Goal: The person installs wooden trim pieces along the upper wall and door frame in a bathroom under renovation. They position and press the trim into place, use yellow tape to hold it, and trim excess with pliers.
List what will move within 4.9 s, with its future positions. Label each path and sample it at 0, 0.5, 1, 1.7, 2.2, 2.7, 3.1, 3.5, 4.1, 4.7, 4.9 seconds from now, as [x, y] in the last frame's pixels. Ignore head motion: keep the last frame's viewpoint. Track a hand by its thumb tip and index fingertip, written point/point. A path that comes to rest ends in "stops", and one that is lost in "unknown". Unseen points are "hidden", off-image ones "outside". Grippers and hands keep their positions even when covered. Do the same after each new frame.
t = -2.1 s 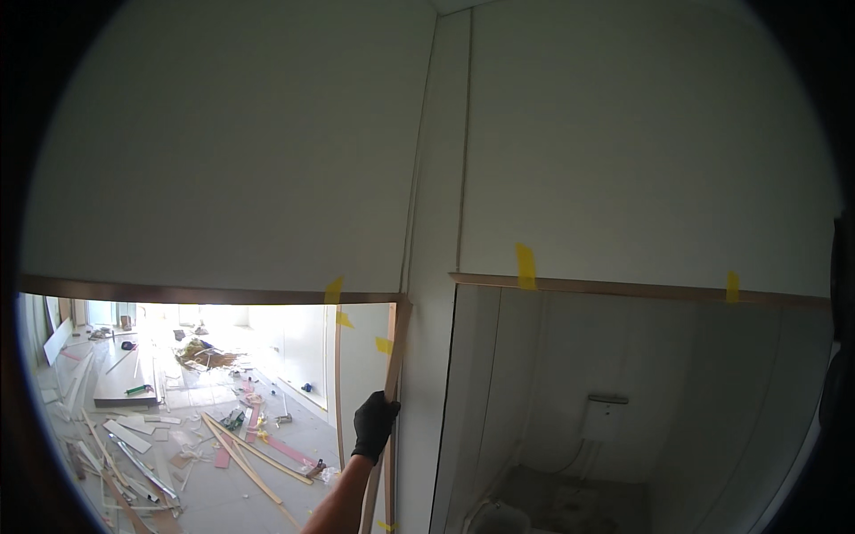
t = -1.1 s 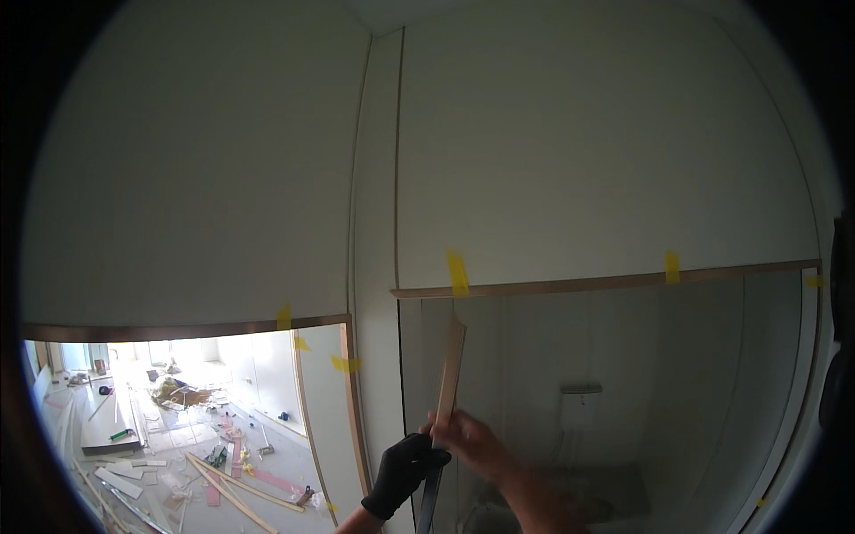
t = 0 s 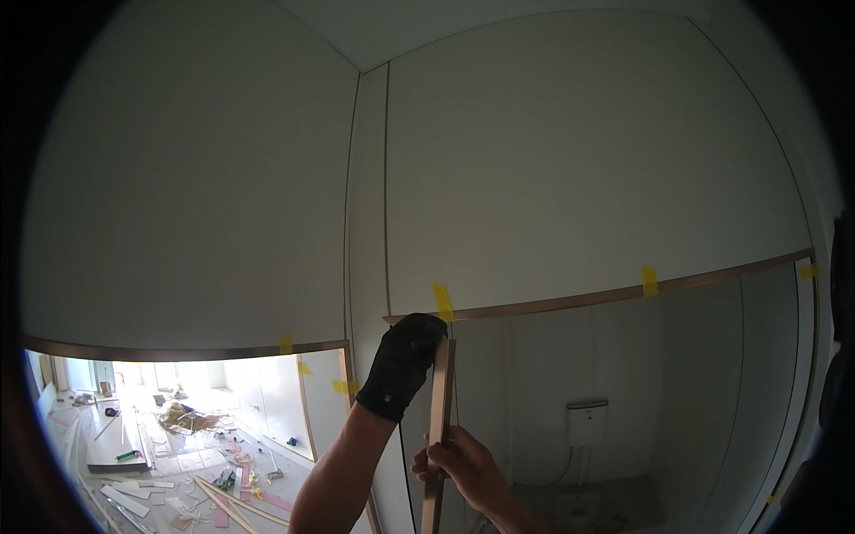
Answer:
long wood-tone trim strip with mitered end: [440, 427] [434, 424] [430, 418] [415, 429] [404, 419] [408, 427] [406, 424] [405, 424] [408, 422] stops
left hand: [434, 340]/[443, 329] [429, 335]/[434, 325] [427, 346]/[429, 334] [412, 361]/[409, 352] [379, 329]/[377, 316] [402, 361]/[383, 334] [404, 364]/[388, 335] [403, 364]/[389, 334] [407, 365]/[392, 335] [409, 365]/[397, 335] [415, 368]/[396, 336]
right hand: [433, 445]/[426, 443] [427, 442]/[419, 442] [427, 437]/[417, 426] [409, 467]/[406, 464] [415, 503]/[419, 491] [421, 501]/[424, 488] [415, 495]/[420, 480] [411, 492]/[419, 488] [415, 494]/[423, 489] [419, 493]/[425, 484] [420, 493]/[426, 482]

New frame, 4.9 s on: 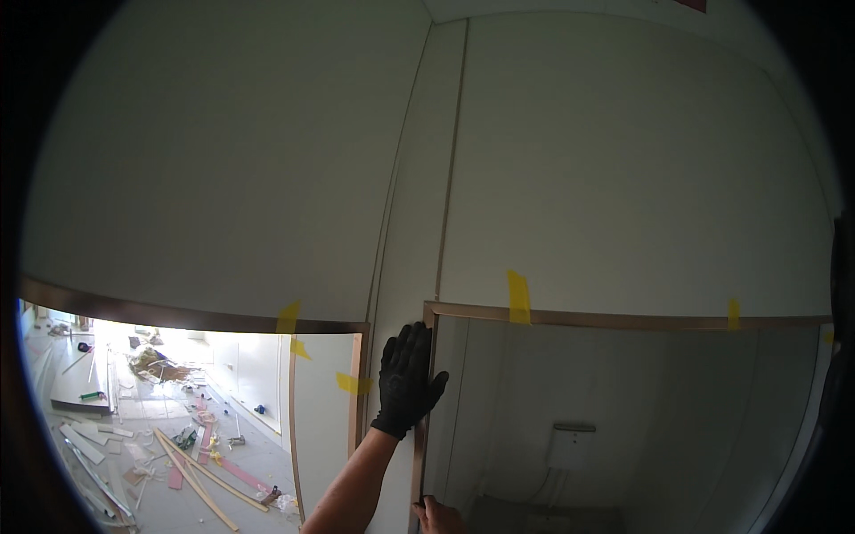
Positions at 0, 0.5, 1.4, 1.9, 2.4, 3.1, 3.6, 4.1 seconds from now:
long wood-tone trim strip with mitered end: [421, 431] [421, 428] [414, 442] [414, 445] [413, 440] [406, 441] [407, 441] [411, 476]
left hand: [440, 372]/[426, 329] [437, 377]/[426, 335] [427, 380]/[418, 342] [425, 378]/[417, 345] [423, 379]/[416, 345] [423, 380]/[417, 346] [419, 377]/[413, 341] [428, 373]/[423, 340]
right hand: [413, 513]/[421, 501] [413, 509]/[419, 507] [405, 506]/[418, 507] [398, 506]/[412, 507] [393, 507]/[409, 506] [389, 505]/[404, 504] [390, 498]/[409, 506] [395, 524]/[412, 529]

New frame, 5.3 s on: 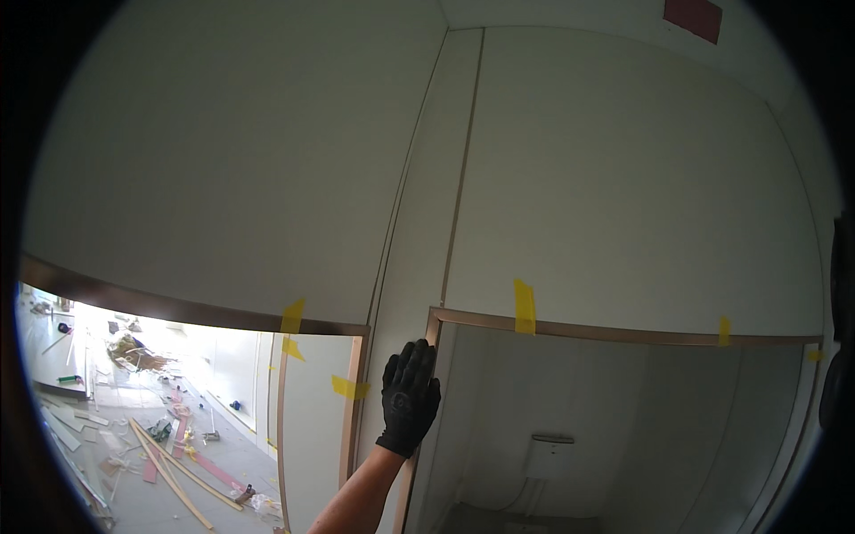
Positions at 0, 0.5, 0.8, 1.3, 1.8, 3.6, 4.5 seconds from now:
long wood-tone trim strip with mitered end: [413, 457] [413, 456] [421, 456] [427, 454] [413, 452] [415, 453] [366, 449]

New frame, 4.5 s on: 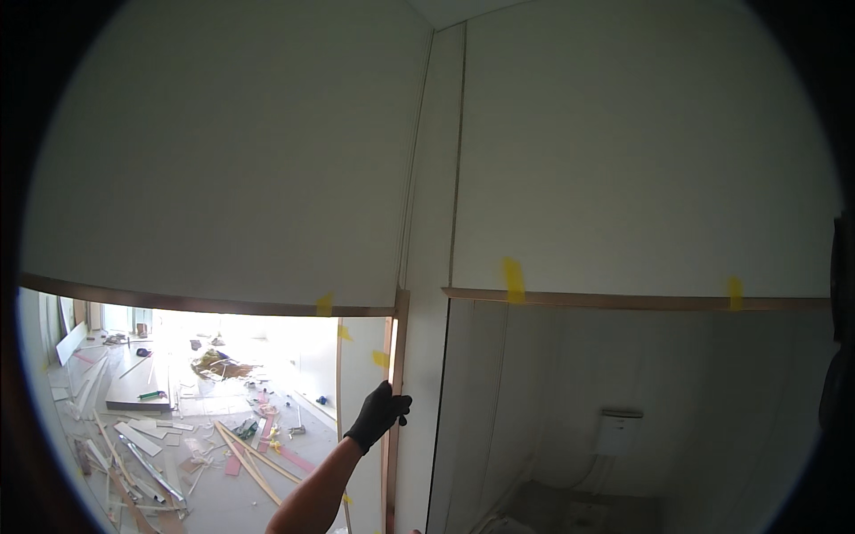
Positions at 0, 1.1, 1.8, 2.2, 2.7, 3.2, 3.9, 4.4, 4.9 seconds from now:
long wood-tone trim strip with mitered end: [395, 407] [405, 381] [396, 392] stops
left hand: [409, 397]/[394, 400] [418, 417]/[388, 386] [459, 400]/[468, 376] [458, 404]/[473, 383] stops
right hand: outside outside outside [569, 420]/[577, 411] [531, 266]/[537, 249] [538, 268]/[543, 254] [535, 273]/[541, 265] [527, 272]/[523, 259] [534, 272]/[539, 262]

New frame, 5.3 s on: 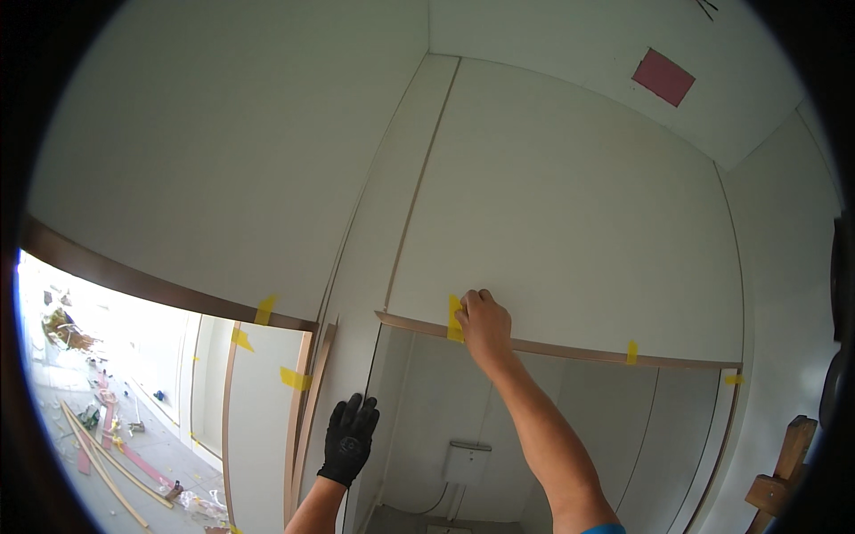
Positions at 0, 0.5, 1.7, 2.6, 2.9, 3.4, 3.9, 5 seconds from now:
left hand: [366, 433]/[377, 412] [361, 430]/[373, 412] [360, 427]/[369, 417] [359, 429]/[370, 417] [359, 427]/[370, 418] [358, 427]/[368, 418] [356, 427]/[364, 419] [352, 427]/[361, 418]
right hand: [460, 312]/[466, 307] [479, 326]/[477, 328] [444, 347]/[441, 353] [456, 298]/[455, 304] [476, 314]/[475, 315] [450, 349]/[450, 343] [450, 340]/[444, 341] [443, 339]/[439, 338]

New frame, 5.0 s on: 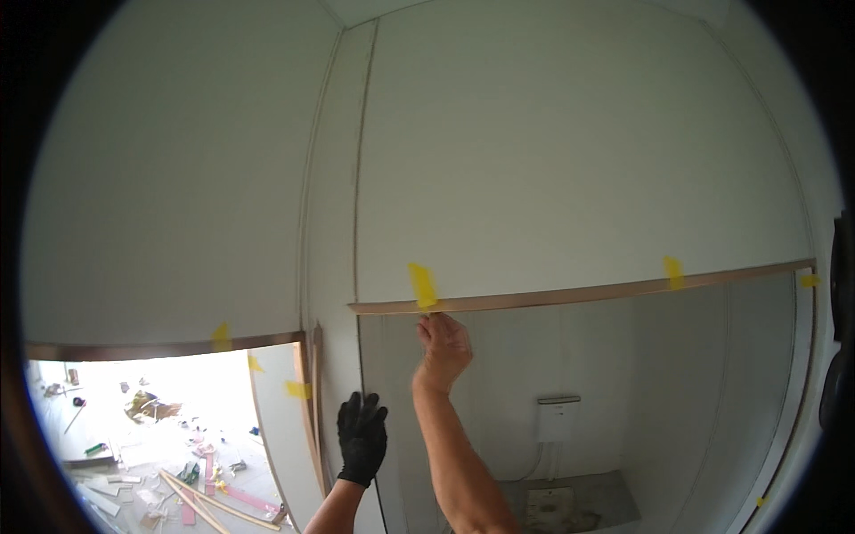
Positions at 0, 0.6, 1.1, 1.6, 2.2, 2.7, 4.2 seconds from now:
strip of yellow tape: [423, 286] [423, 286] [428, 284] [423, 289] [423, 275] [423, 274] [419, 379]
left hand: [380, 423]/[386, 412] [384, 421]/[390, 412] [387, 401]/[385, 381] [409, 293]/[414, 270] [431, 285]/[404, 290] [425, 273]/[406, 286] [389, 421]/[389, 410]
right hand: [437, 313]/[438, 312] [421, 321]/[427, 319] [434, 290]/[438, 283] [433, 293]/[433, 288] [427, 324]/[420, 319] [425, 333]/[420, 324] [410, 395]/[414, 400]

